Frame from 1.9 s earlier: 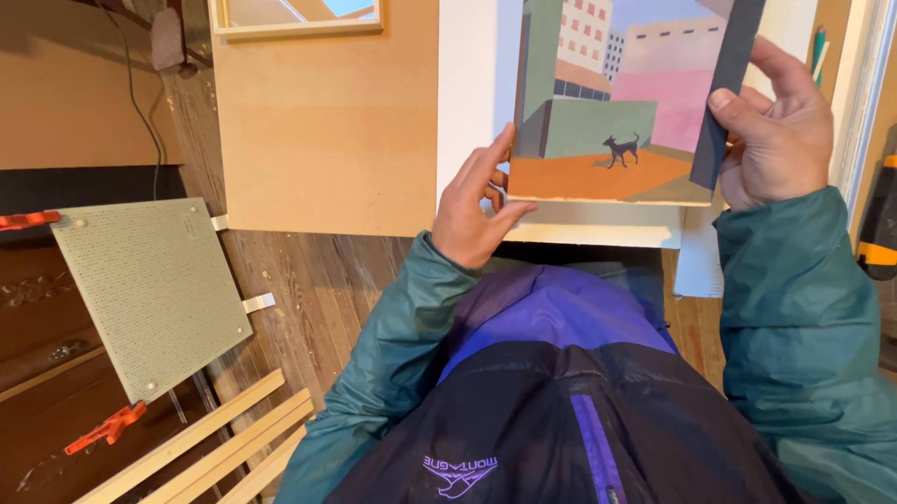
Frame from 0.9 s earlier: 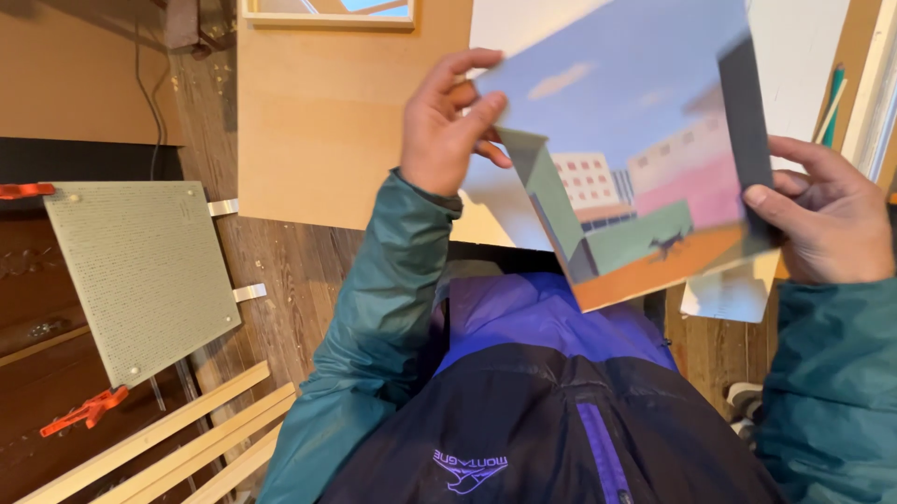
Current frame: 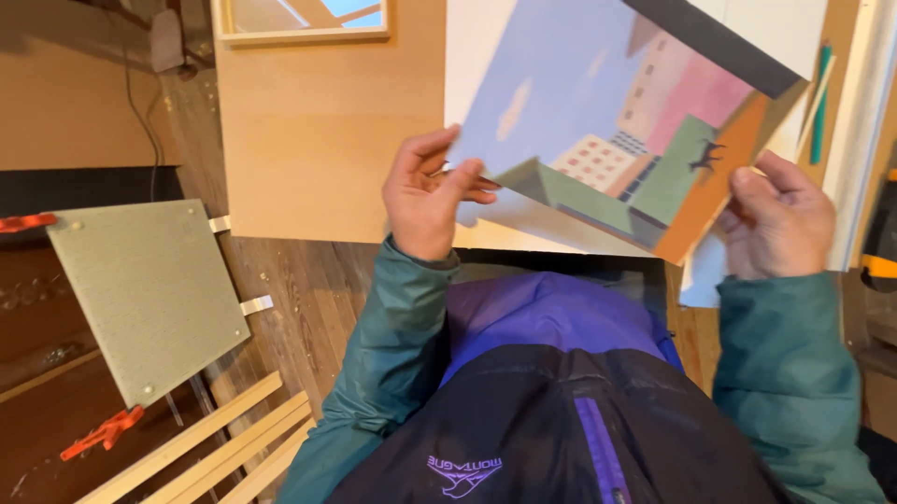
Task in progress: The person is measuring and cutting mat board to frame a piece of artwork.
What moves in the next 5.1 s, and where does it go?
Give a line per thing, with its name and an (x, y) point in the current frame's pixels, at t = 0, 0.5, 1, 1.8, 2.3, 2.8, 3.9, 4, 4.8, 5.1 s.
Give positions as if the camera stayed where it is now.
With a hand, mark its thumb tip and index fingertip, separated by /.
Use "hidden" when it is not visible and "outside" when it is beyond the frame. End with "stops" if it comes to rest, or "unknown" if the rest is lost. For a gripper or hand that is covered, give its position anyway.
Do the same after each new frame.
cityscape painting with tan back: (631, 119) (636, 125) (645, 116) (653, 114) (628, 127) (597, 98) (577, 93) (585, 97) hidden hidden
left hand: (469, 165)/(454, 130) (502, 190)/(481, 146) (503, 189)/(482, 147) (488, 192)/(468, 159) (469, 181)/(453, 153) (440, 167)/(423, 144) (433, 169)/(426, 142) (433, 161)/(426, 139) (458, 102)/(509, 106) (450, 93)/(503, 105)
right hand: (743, 172)/(747, 150) (750, 170)/(742, 148) (758, 160)/(751, 143) (769, 155)/(775, 130) (765, 155)/(784, 131) (693, 226)/(751, 141) (696, 194)/(706, 170) (706, 181)/(717, 163) (702, 125)/(697, 114) (708, 115)/(686, 93)

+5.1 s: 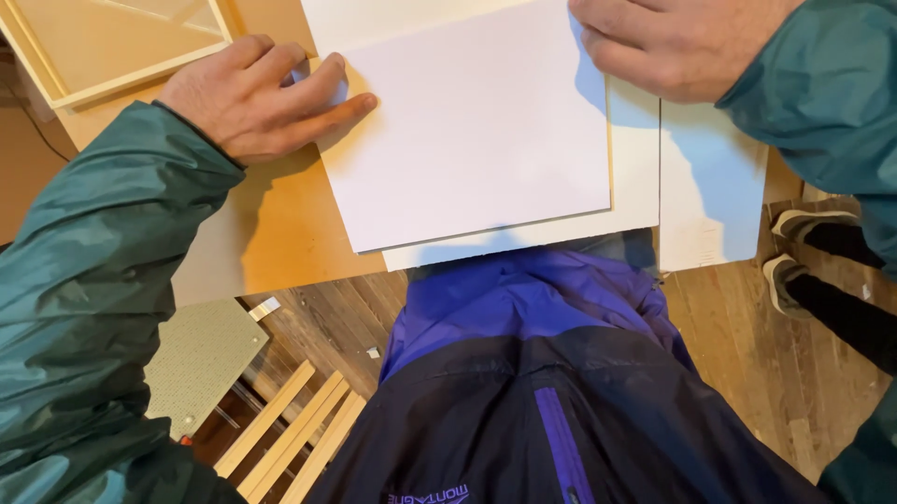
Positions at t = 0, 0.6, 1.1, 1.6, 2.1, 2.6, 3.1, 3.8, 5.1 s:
small white mat board: (469, 129) (433, 112) (434, 108) (434, 108) (434, 108) (434, 108) (434, 108) (434, 108) (455, 113)
green pencil: (785, 2) (785, 2) (788, 13) (790, 21) (768, 18) (843, 9) (729, 35) (714, 56) outside
left hand: (305, 87)/(373, 84) (498, 164)/(491, 97) (521, 178)/(536, 84) (519, 179)/(533, 87) (520, 178)/(533, 87) (522, 176)/(536, 89) (526, 180)/(541, 89) (526, 177)/(546, 91) (315, 153)/(300, 134)
right hand: (624, 35)/(588, 14) (614, 55)/(588, 23) (781, 22)/(789, 37) (781, 29)/(799, 33) (769, 28)/(789, 28) outside/(834, 19) (710, 7)/(694, 11) (675, 41)/(655, 53) (600, 135)/(613, 97)

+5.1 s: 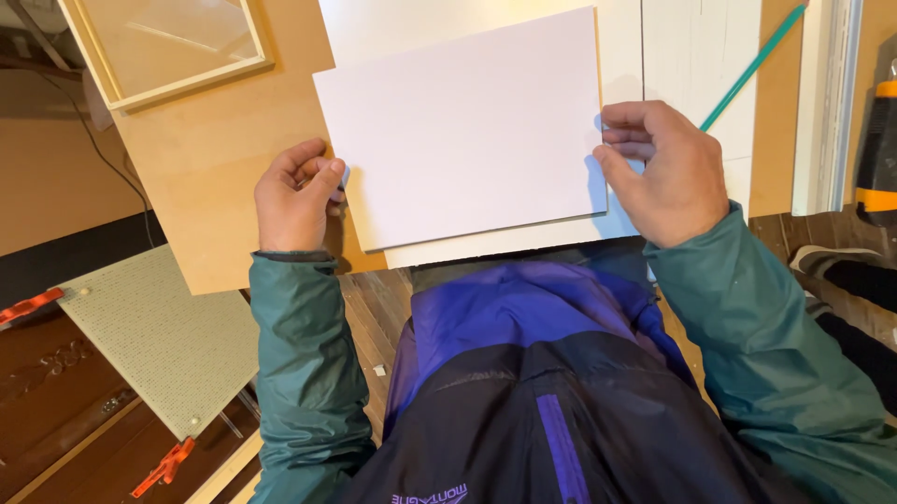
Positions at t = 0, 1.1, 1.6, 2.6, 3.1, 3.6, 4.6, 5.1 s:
cityscape painting with tan back: hidden (487, 123) (479, 110) (575, 206) (477, 128) (479, 129) (523, 110) (535, 106)
small white mat board: (465, 129) (505, 240) (569, 212) (488, 110) hidden hidden outside outside
left hand: (337, 164)/(325, 148) (316, 168)/(311, 172) (315, 171)/(306, 179) (344, 152)/(337, 116) (338, 164)/(331, 125) (340, 160)/(334, 122) (367, 140)/(360, 103) (382, 143)/(372, 104)
right hand: (602, 149)/(613, 114) (656, 84)/(688, 62) (661, 75)/(689, 49) (632, 82)/(641, 48) unknown

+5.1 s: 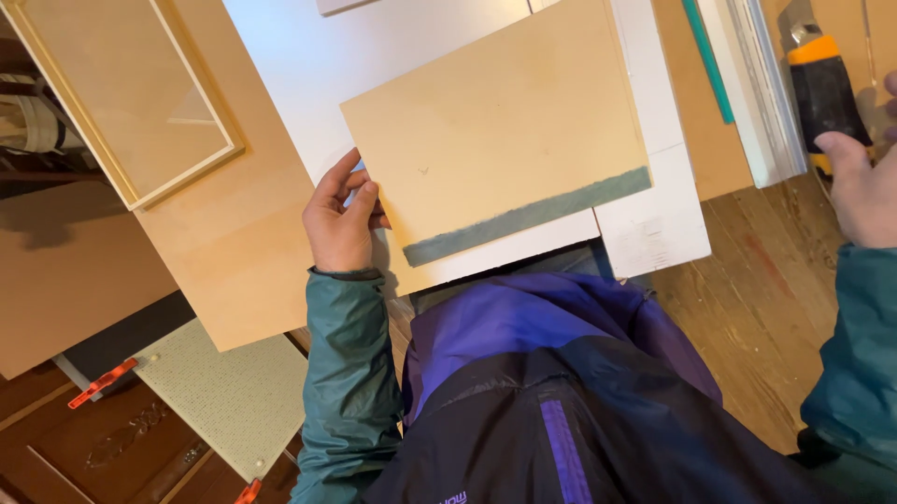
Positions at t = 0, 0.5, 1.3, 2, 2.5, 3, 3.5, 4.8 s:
cityscape painting with tan back: (502, 129) (513, 121) (530, 132) stops
small white mat board: (350, 6) (350, 6) (350, 6) (350, 6) (350, 6) outside outside outside
long metal ruler: (750, 84) (750, 84) (750, 84) (750, 84) (750, 84) (750, 84) (750, 84) (752, 59)
left hand: (370, 184)/(358, 151) (377, 179)/(363, 150) (381, 188)/(367, 167) (381, 202)/(368, 182) (343, 95)/(323, 62) (312, 6)/outside (257, 56)/(232, 34) (443, 291)/(381, 205)
right hand: (826, 135)/(873, 98) (797, 152)/(851, 126) (807, 172)/(863, 146) (734, 150)/(770, 110) (750, 128)/(799, 77) unknown

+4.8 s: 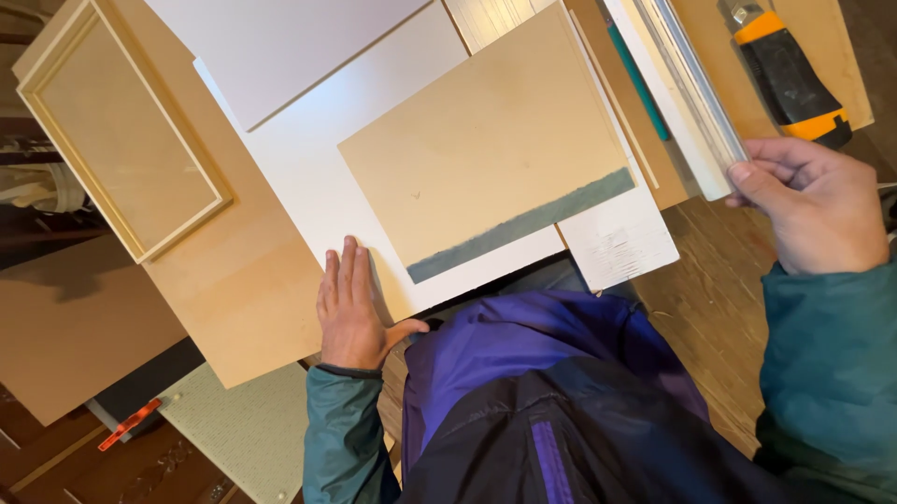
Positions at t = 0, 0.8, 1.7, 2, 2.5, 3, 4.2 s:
long metal ruler: (680, 87) (593, 155) (587, 156) (588, 154) (586, 157) (590, 158) (595, 161)
left hand: (426, 324)/(356, 249) (548, 112)/(508, 15) (557, 112)/(523, 12) (556, 112)/(522, 14) (556, 114)/(521, 17) (558, 116)/(523, 16) (564, 118)/(529, 17)
right hand: (738, 170)/(744, 148) (650, 290)/(655, 268) (645, 299)/(647, 282) (647, 297)/(649, 281) (646, 300)/(648, 284) (651, 302)/(653, 284) (652, 306)/(653, 286)

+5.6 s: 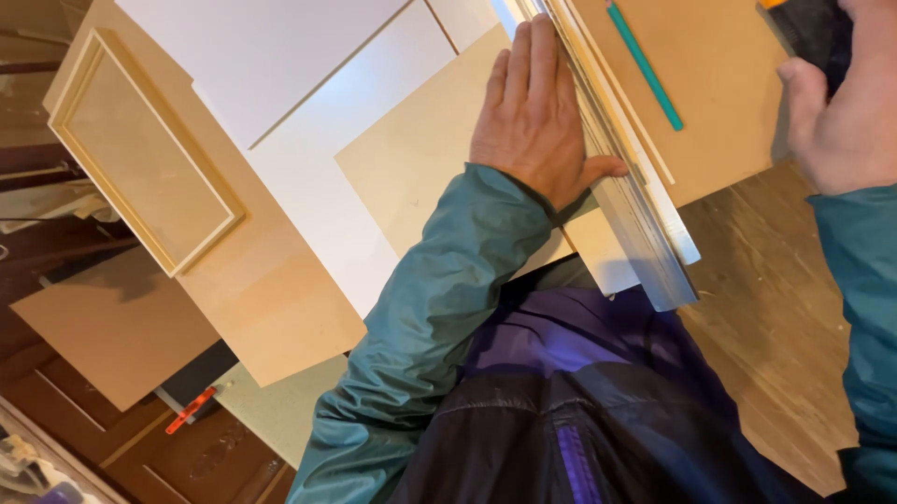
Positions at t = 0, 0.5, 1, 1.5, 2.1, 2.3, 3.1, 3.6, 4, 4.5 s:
black and orange utility knife: (813, 35) (584, 48) (549, 51) (558, 51) (635, 177) (642, 176) (680, 243) (696, 251) (693, 145) (719, 92)
left hand: (630, 168)/(555, 33) (633, 174)/(554, 32) (632, 168)/(555, 30) (632, 171)/(562, 30) (635, 166)/(563, 18) (632, 166)/(582, 28) (631, 163)/(580, 31) (634, 162)/(580, 25) (643, 161)/(578, 9) (646, 168)/(566, 19)
right hand: (794, 76)/(829, 20) (624, 76)/(626, 20) (602, 72)/(598, 19) (601, 73)/(596, 19) (663, 204)/(665, 145) (667, 206)/(671, 145) (699, 277)/(700, 215) (722, 285)/(722, 223) (739, 151)/(751, 89) (766, 128)/(770, 82)

